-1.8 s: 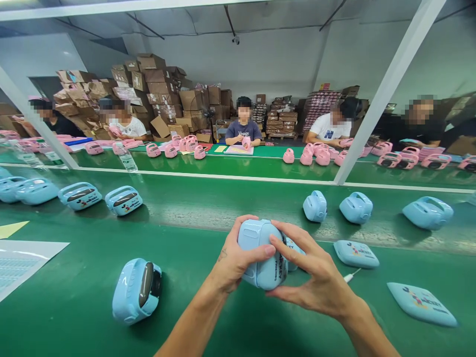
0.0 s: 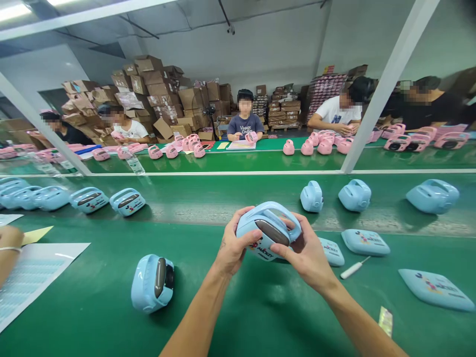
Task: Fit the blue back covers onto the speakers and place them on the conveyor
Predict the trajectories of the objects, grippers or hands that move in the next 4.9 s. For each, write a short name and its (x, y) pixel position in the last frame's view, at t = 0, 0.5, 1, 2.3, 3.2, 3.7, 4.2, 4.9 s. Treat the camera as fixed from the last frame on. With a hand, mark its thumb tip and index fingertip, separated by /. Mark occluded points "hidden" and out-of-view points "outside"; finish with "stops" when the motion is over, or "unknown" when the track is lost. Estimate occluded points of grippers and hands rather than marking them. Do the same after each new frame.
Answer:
light blue Mickey speaker with handle: (268, 230) (240, 263) (249, 255) (263, 285) (274, 312) hidden hidden (273, 309)
left hand: (260, 234)/(252, 210) (218, 244)/(236, 248) (228, 235)/(239, 237) (277, 314)/(259, 264) (288, 300)/(287, 282) unknown
right hand: (270, 244)/(280, 216) (240, 285)/(246, 246) (246, 269)/(250, 242) (284, 316)/(288, 252) (301, 342)/outside (258, 300)/(285, 314) (270, 316)/(284, 332) (278, 311)/(278, 278)

